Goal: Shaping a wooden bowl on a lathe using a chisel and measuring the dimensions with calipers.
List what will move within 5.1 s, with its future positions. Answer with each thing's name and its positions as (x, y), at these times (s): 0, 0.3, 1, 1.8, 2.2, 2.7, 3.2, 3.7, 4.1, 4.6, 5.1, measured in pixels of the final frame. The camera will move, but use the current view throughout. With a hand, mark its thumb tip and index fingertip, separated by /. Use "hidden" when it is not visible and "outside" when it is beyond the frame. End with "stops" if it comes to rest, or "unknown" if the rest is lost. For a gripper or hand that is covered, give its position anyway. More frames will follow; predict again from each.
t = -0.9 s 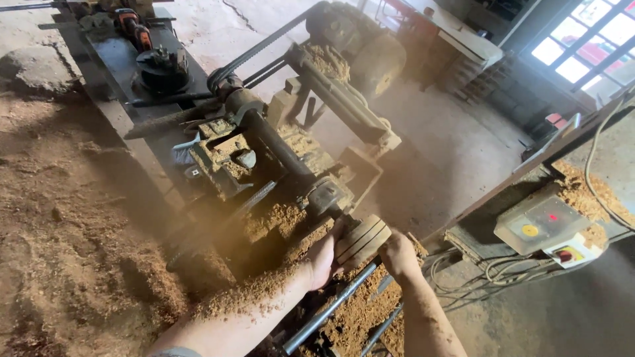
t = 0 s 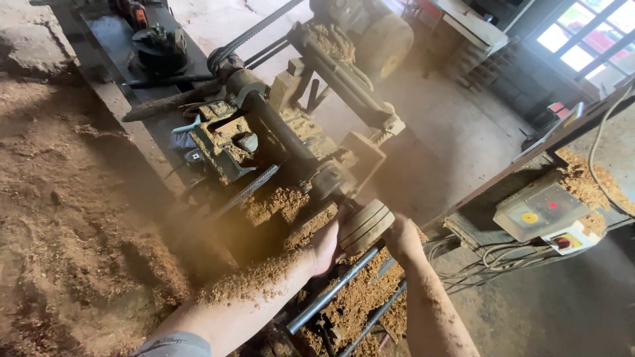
left hand: (348, 205)/(353, 213) (349, 199)/(359, 213) (356, 211)/(357, 223) (364, 210)/(369, 219) (351, 212)/(345, 212) (353, 216)/(347, 210) (353, 214)/(344, 212) (353, 206)/(354, 210) (345, 209)/(344, 211) (361, 202)/(352, 213) (349, 206)/(343, 213)
right hand: (380, 220)/(383, 207) (391, 222)/(386, 207) (385, 240)/(388, 242) (396, 233)/(402, 202) (392, 232)/(395, 211) (392, 234)/(401, 202) (389, 238)/(397, 207) (376, 242)/(379, 235) (387, 238)/(392, 207) (386, 230)/(387, 210) (390, 232)/(394, 207)

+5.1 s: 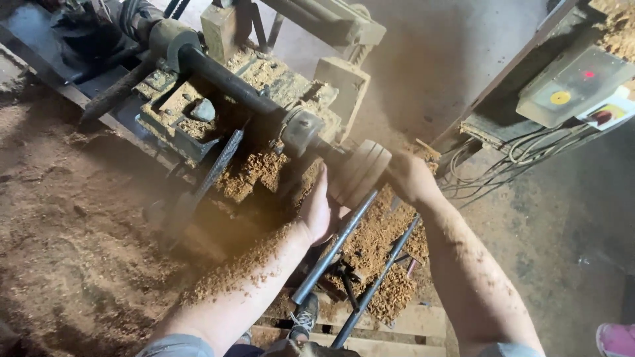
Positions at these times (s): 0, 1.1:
left hand: (320, 156)/(324, 162) (320, 155)/(341, 157)

